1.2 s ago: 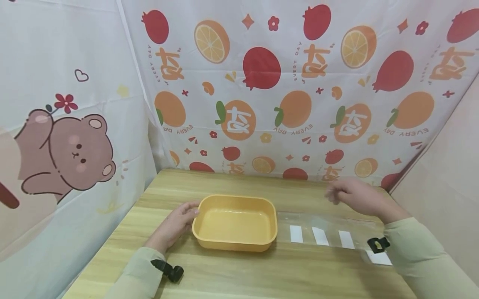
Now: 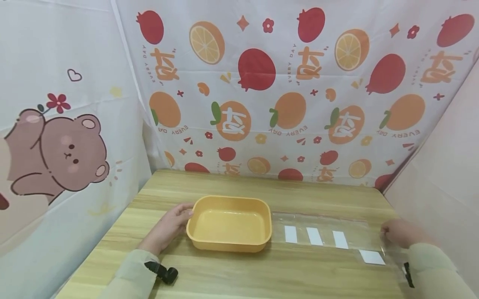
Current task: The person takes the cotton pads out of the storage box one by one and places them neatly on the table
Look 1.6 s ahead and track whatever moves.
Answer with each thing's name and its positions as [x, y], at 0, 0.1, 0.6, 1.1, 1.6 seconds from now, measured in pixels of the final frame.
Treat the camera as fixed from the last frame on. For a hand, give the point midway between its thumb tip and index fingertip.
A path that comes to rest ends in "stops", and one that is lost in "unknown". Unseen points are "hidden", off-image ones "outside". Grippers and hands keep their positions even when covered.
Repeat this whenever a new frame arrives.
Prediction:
right hand: [375, 237] [372, 235] [367, 223] stops

